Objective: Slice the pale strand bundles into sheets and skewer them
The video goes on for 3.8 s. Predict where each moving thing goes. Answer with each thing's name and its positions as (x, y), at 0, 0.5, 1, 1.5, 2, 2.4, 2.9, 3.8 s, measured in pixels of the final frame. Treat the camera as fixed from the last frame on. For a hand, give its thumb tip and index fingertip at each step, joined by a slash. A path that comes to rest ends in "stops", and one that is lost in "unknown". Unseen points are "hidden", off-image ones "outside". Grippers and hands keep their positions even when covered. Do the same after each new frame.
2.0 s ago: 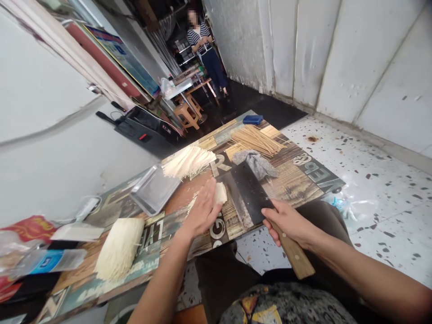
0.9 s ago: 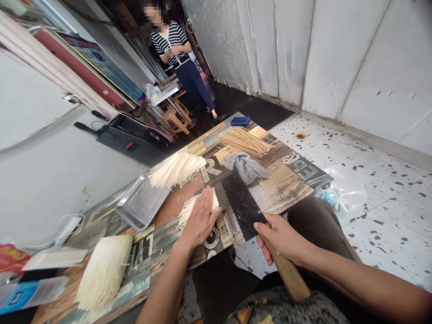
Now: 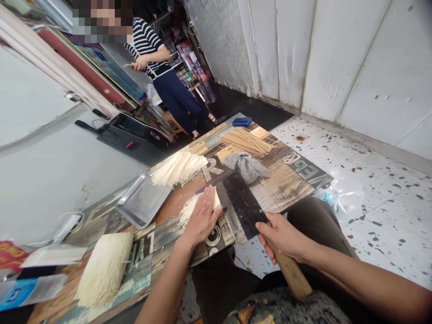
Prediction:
cleaver with wooden handle: (250, 217) (249, 215) (248, 214) (245, 215) (228, 200) (227, 206) (236, 233) (239, 230)
right hand: (255, 225)/(260, 232) (253, 226)/(261, 233) (253, 226)/(259, 233) (249, 226)/(254, 234) (236, 219)/(238, 225) (238, 226)/(240, 232) (239, 240)/(241, 247) (248, 238)/(252, 242)

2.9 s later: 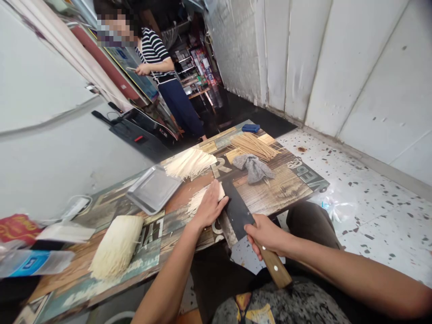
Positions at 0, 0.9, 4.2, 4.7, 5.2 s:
thin enoki mushroom slab: (203, 197) hidden (221, 160) stops
large enoki mushroom bundle: (117, 246) (117, 246) (117, 246) (115, 235) (130, 212)
right hand: (244, 229)/(246, 233) (252, 228)/(256, 231) unknown

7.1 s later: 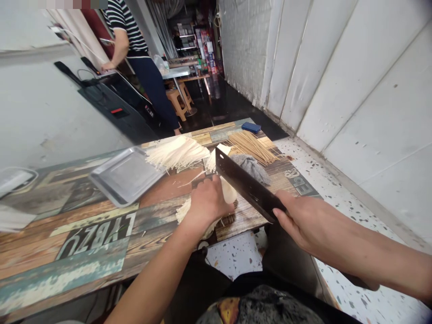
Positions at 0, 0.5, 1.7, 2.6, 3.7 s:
cleaver with wooden handle: (257, 194) (258, 193) (247, 189) (250, 194) (244, 193)
right hand: (280, 208)/(282, 216) (280, 208)/(283, 215) (269, 203)/(268, 207) (267, 207)/(265, 207) (264, 211)/(260, 207)

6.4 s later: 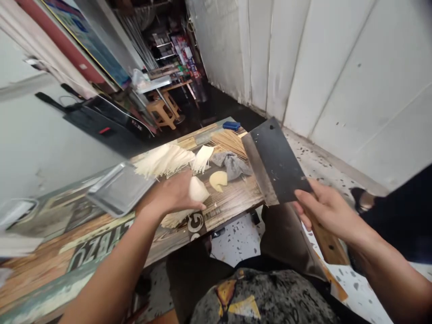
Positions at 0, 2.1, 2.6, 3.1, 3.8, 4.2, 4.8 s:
cleaver with wooden handle: (283, 176) (418, 174) (338, 175) (265, 176) (233, 195) stops
large enoki mushroom bundle: (186, 198) hidden hidden (176, 209) stops
enoki root end piece: (218, 180) (318, 166) hidden hidden hidden hidden hidden
left hand: (205, 205)/(196, 174) (323, 169)/(318, 169) (309, 130)/(314, 118) (190, 189)/(183, 173) (206, 194)/(192, 174) stops
right hand: (294, 190)/(304, 201) (416, 189)/(419, 200) unknown

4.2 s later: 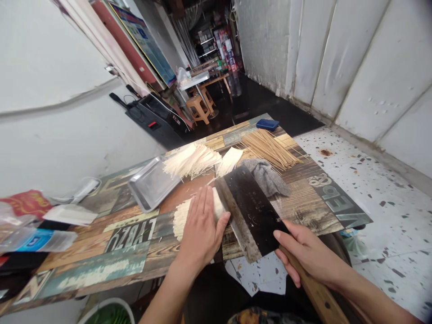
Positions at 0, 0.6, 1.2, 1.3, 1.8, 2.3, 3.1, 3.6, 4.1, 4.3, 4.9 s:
cleaver with wooden handle: (257, 223) (256, 223) (252, 225) (244, 218) (239, 221) (221, 229) (246, 158) (279, 165) (254, 211) stops
enoki mushroom slice: hidden hidden hidden hidden hidden (198, 204) (233, 153) (229, 159) stops
left hand: (227, 214)/(213, 188) (226, 215)/(214, 188) (227, 216)/(214, 187) (227, 215)/(212, 187) (226, 213)/(209, 186) (211, 212)/(194, 184) (241, 150)/(236, 147) (215, 154)/(209, 143) (220, 207)/(206, 183) unknown
right hand: (270, 232)/(279, 246) (269, 233)/(278, 246) (258, 231)/(268, 242) (254, 227)/(262, 237) (243, 232)/(249, 239) (224, 240)/(226, 245) (247, 162)/(249, 161) (287, 176)/(297, 182) (266, 218)/(275, 227) (265, 221)/(275, 228) (261, 221)/(270, 227)

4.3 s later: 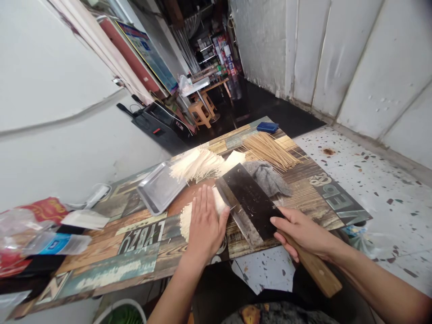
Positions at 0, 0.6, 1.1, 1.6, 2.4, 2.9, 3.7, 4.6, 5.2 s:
cleaver with wooden handle: (257, 212) (255, 212) (244, 209) (242, 223) (221, 160) (265, 157) (251, 214) (248, 217) (249, 221)
enoki mushroom slice: hidden hidden hidden (209, 203) (186, 149) (208, 156) (230, 163) stops
right hand: (267, 220)/(278, 227) (263, 220)/(272, 226) (256, 220)/(262, 227) (244, 231)/(250, 236) (221, 170)/(225, 169) (267, 160)/(270, 159) (260, 225)/(267, 230) (256, 231)/(263, 237) (257, 234)/(264, 240)

